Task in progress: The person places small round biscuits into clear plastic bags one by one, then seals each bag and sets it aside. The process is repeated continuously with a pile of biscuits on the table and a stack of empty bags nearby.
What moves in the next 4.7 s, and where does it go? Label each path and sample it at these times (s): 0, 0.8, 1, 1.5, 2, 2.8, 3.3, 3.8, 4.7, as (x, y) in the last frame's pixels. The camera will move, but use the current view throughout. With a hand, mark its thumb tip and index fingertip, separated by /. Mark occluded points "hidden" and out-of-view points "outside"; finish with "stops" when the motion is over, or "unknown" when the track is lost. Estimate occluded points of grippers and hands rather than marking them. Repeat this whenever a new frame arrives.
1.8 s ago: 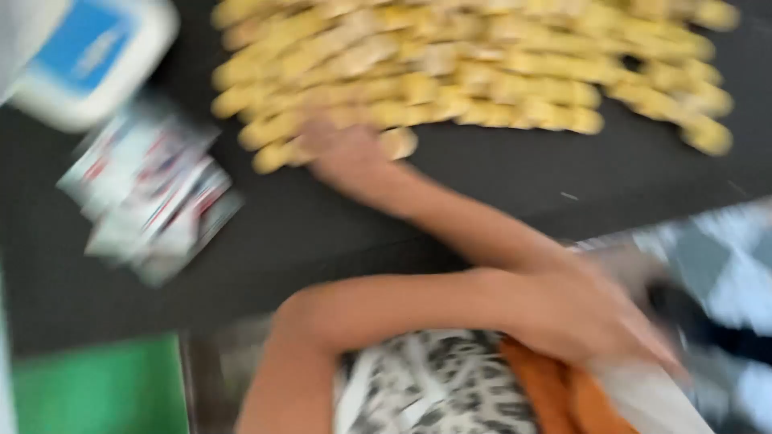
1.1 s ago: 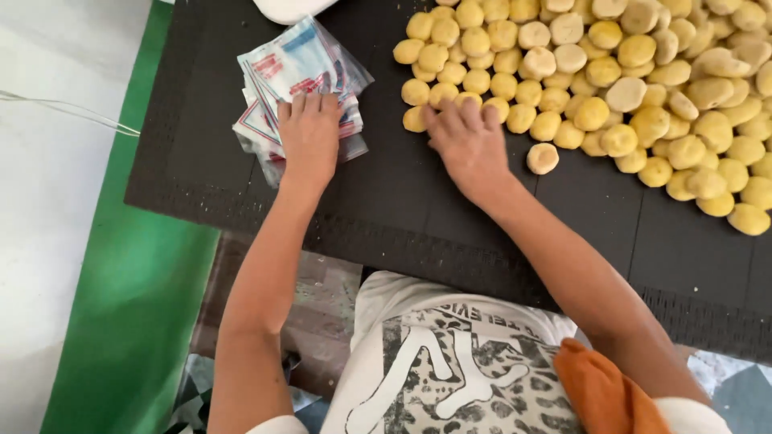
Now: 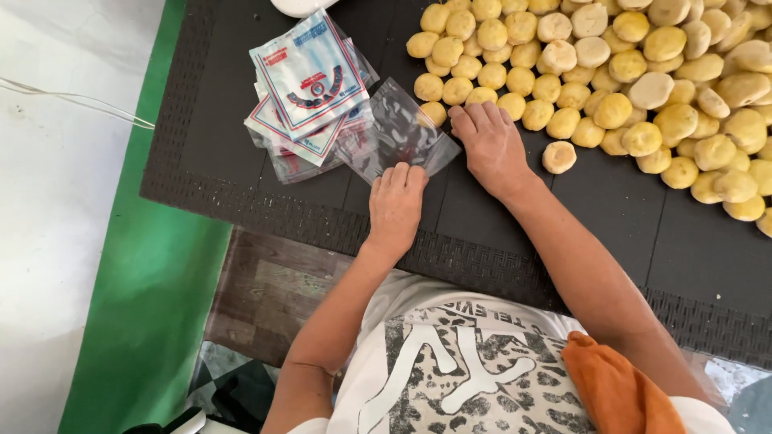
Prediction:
clear printed plastic bag: (404, 135) (458, 48) (455, 48) (463, 116) (466, 130) (434, 169) (444, 158) (458, 169) (448, 164)
round yellow biscuit: (456, 140) (437, 183) (452, 175) (503, 141) (490, 165) (470, 201) hidden hidden hidden
round yellow biscuit: hidden (496, 146) (496, 146) (496, 146) (496, 146) (496, 146) (494, 143) (475, 200) hidden
round yellow biscuit: (558, 157) (558, 157) (558, 157) (558, 157) (558, 157) (558, 157) (558, 157) (558, 157) (492, 189)
left hand: (430, 176)/(417, 184) (447, 34)/(446, 44) (442, 45)/(435, 54) (433, 124)/(428, 123) (456, 149)/(442, 154) (450, 184)/(454, 173) (470, 191)/(469, 165) (464, 189)/(471, 166) (477, 191)/(486, 172)
right hand: (454, 124)/(456, 114) (436, 219)/(409, 200) (469, 178)/(454, 167) (523, 126)/(508, 117) (494, 131)/(493, 120) (476, 201)/(489, 186) (513, 170)/(500, 150) (476, 206)/(482, 206) (500, 203)/(513, 182)

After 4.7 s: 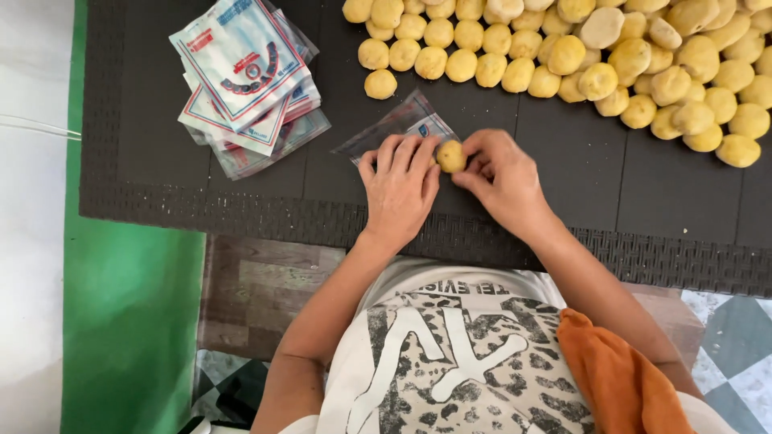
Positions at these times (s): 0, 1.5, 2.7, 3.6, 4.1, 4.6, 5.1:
clear printed plastic bag: (398, 135) (387, 145) (360, 143) (374, 138) (373, 136) (374, 132) (367, 133)
round yellow biscuit: hidden (364, 170) (322, 162) (339, 155) (337, 153) (341, 151) (333, 154)
round yellow biscuit: hidden (392, 155) (344, 137) (358, 130) stops
round yellow biscuit: (451, 156) (420, 148) (360, 115) (373, 107) (371, 105) (375, 104) (369, 107)
round yellow biscuit: (380, 84) (380, 84) (415, 98) hidden hidden (417, 153) (419, 164)
round yellow biscuit: (374, 54) (374, 54) (374, 54) (374, 54) (374, 54) (374, 54) (408, 100)
left hand: (432, 160)/(438, 139) (376, 187)/(382, 181) (398, 170)/(400, 144) (396, 169)/(410, 134) (395, 163)/(408, 137) (409, 157)/(408, 127) (416, 166)/(411, 148)
right hand: (459, 169)/(469, 145) (433, 186)/(423, 169) (412, 108)/(410, 89) (456, 67)/(468, 56) (528, 4)/(524, 4) (455, 137)/(443, 133) (359, 72)/(337, 48)

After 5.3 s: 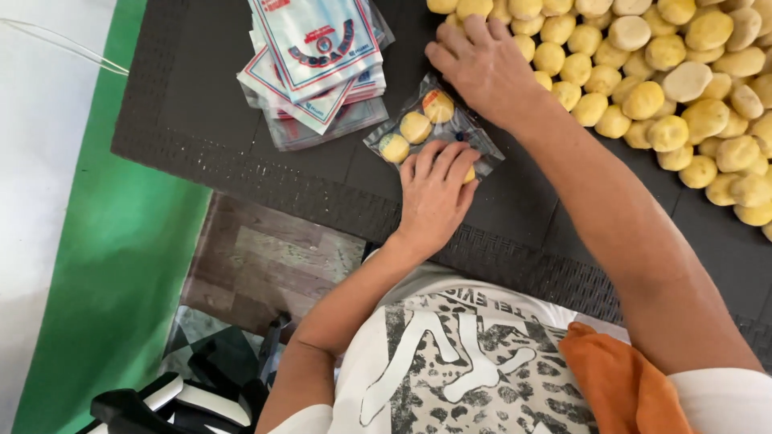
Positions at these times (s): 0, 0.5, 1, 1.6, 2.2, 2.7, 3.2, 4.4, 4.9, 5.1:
clear printed plastic bag: (434, 133) (440, 139) (448, 132) (427, 136) (428, 143) (436, 133) outside outside hidden hidden
round yellow biscuit: (393, 147) (400, 150) (413, 143) (385, 142) (392, 135) (403, 128) hidden outside hidden hidden
round yellow biscuit: (415, 127) (422, 131) (436, 122) (409, 124) (421, 124) (434, 120) hidden outside hidden hidden
round yellow biscuit: (438, 106) (446, 111) (460, 101) (434, 107) (450, 114) (466, 113) hidden outside hidden hidden
round yellow biscuit: (468, 174) (469, 172) (456, 161) (441, 147) (427, 150) (434, 144) hidden hidden hidden hidden
round yellow biscuit: (486, 130) (508, 180) (472, 176) (457, 146) (454, 141) (461, 136) hidden hidden hidden hidden
left hand: (472, 175)/(476, 157) (469, 180)/(478, 150) (459, 175)/(474, 129) (439, 163)/(438, 130) (418, 174)/(418, 168) (418, 178)/(430, 171) (611, 184)/(622, 173) outside (463, 125)/(457, 132) (345, 101)/(336, 75)
right hand: (449, 53)/(434, 44) (513, 179)/(525, 167) (488, 179)/(502, 159) (451, 164)/(467, 139) (469, 165)/(462, 161) (430, 195)/(435, 176) (742, 246)/(711, 227) outside (683, 222)/(692, 232) (560, 177)/(561, 168)

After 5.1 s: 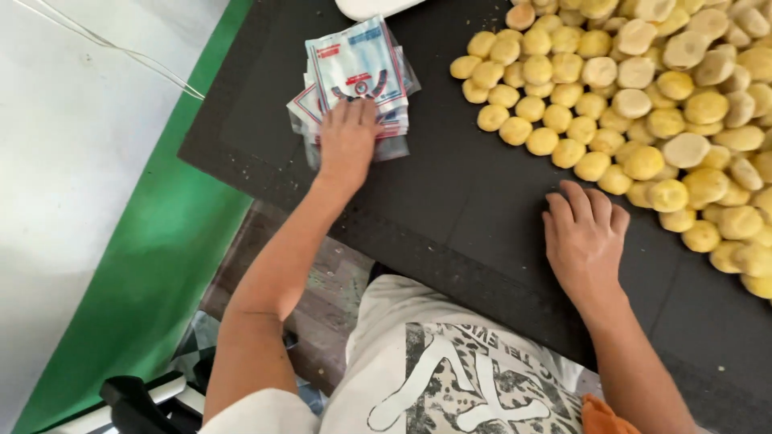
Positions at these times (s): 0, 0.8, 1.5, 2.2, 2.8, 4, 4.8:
clear printed plastic bag: hidden hidden (355, 79) (357, 63) (467, 164) (481, 182) (468, 175)
round yellow biscuit: hidden hidden (523, 173) (519, 171) (557, 181) (538, 201) (506, 216)
round yellow biscuit: hidden hidden hidden hidden hidden (570, 182) (546, 196)
left hand: (375, 128)/(369, 105) (355, 113)/(362, 99) (355, 116)/(364, 87) (370, 85)/(364, 83) (482, 175)/(475, 171) (472, 218)/(485, 194) (485, 224)/(492, 200)
right hand: (553, 209)/(554, 199) (456, 74)/(473, 29) (520, 179)/(532, 160) (521, 179)/(534, 157) (547, 191)/(548, 196) (553, 188)/(572, 172) (504, 237)/(518, 213)

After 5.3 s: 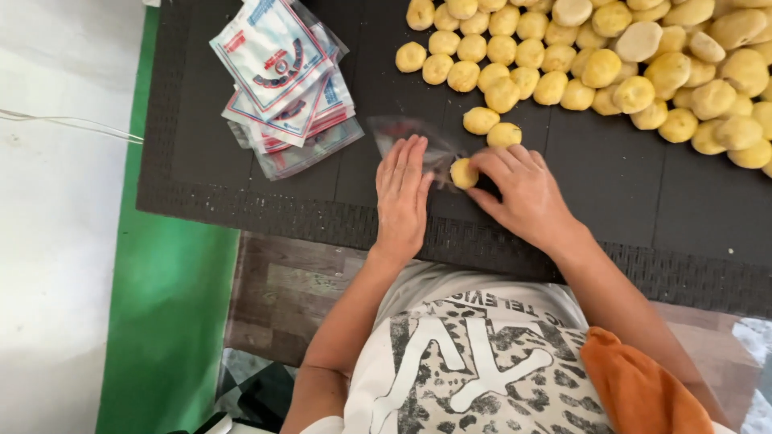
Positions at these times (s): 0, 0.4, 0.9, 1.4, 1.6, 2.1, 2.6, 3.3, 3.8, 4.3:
clear printed plastic bag: (413, 147) (405, 149) (388, 139) (386, 116) (388, 114) (424, 135) (407, 142) (403, 142) stops
round yellow biscuit: (464, 174) (453, 181) (490, 165) (478, 167) (483, 169) (495, 176) hidden hidden hidden (379, 172)
round yellow biscuit: (480, 121) (480, 121) (480, 121) (480, 121) (480, 121) (480, 121) (480, 121) (453, 164) (444, 164) hidden
round yellow biscuit: (504, 136) (504, 136) (504, 136) (504, 136) (504, 136) (504, 136) (504, 136) (473, 172) (480, 173) (455, 178)
left hand: (428, 175)/(423, 141) (411, 174)/(406, 144) (388, 186)/(381, 153) (374, 181)/(344, 136) (399, 165)/(401, 121) (437, 176)/(435, 146) (450, 172)/(442, 140) (443, 168)/(442, 145) (453, 167)/(440, 139) (425, 175)/(433, 144)
right hand: (475, 193)/(471, 166) (453, 190)/(453, 170) (449, 182)/(450, 155) (413, 149)/(406, 132) (443, 182)/(450, 166) (490, 186)/(498, 161) (509, 144)/(512, 126) (467, 180)/(477, 158) (472, 185)/(484, 159) (453, 194)/(464, 164)

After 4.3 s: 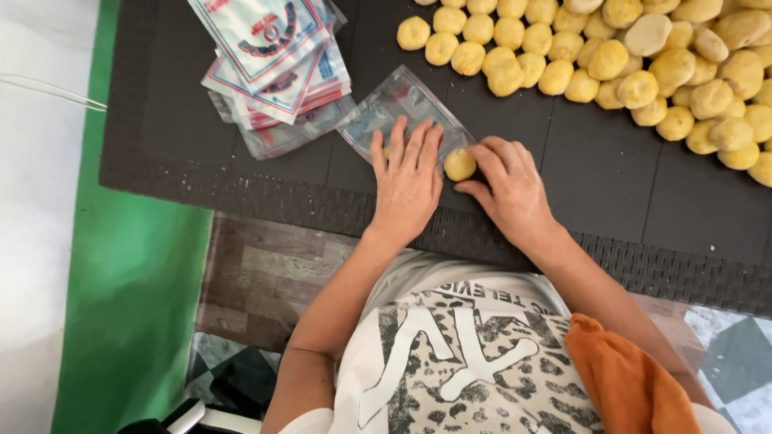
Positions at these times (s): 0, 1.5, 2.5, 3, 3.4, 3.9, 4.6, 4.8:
clear printed plastic bag: (407, 127) (394, 127) (384, 122) (390, 136) (389, 130) (388, 128) (362, 132) (378, 128)
round yellow biscuit: (386, 153) (369, 130) (353, 125) (354, 134) (352, 126) (349, 131) (330, 154) (345, 152)
round yellow biscuit: hidden (389, 108) (386, 111) (384, 113) (384, 109) (378, 109) (352, 122) (364, 122)
round yellow biscuit: (460, 164) (419, 102) (412, 103) (409, 103) (408, 97) (402, 96) (366, 101) (375, 99)
round yellow biscuit: (414, 33) (414, 33) (414, 33) (414, 33) (414, 33) (414, 33) (412, 42) (455, 149)
left hand: (430, 159)/(441, 126) (388, 159)/(396, 143) (372, 167)/(387, 165) (393, 163)/(397, 135) (377, 158)/(383, 129) (392, 166)/(400, 129) (409, 162)/(400, 130) (418, 152)/(411, 116)
right hand: (457, 180)/(471, 149) (447, 150)/(429, 120) (355, 141)/(364, 108) (421, 144)/(428, 124) (434, 128)/(419, 108) (432, 142)/(412, 106) (404, 59)/(415, 41) (440, 162)/(442, 135)

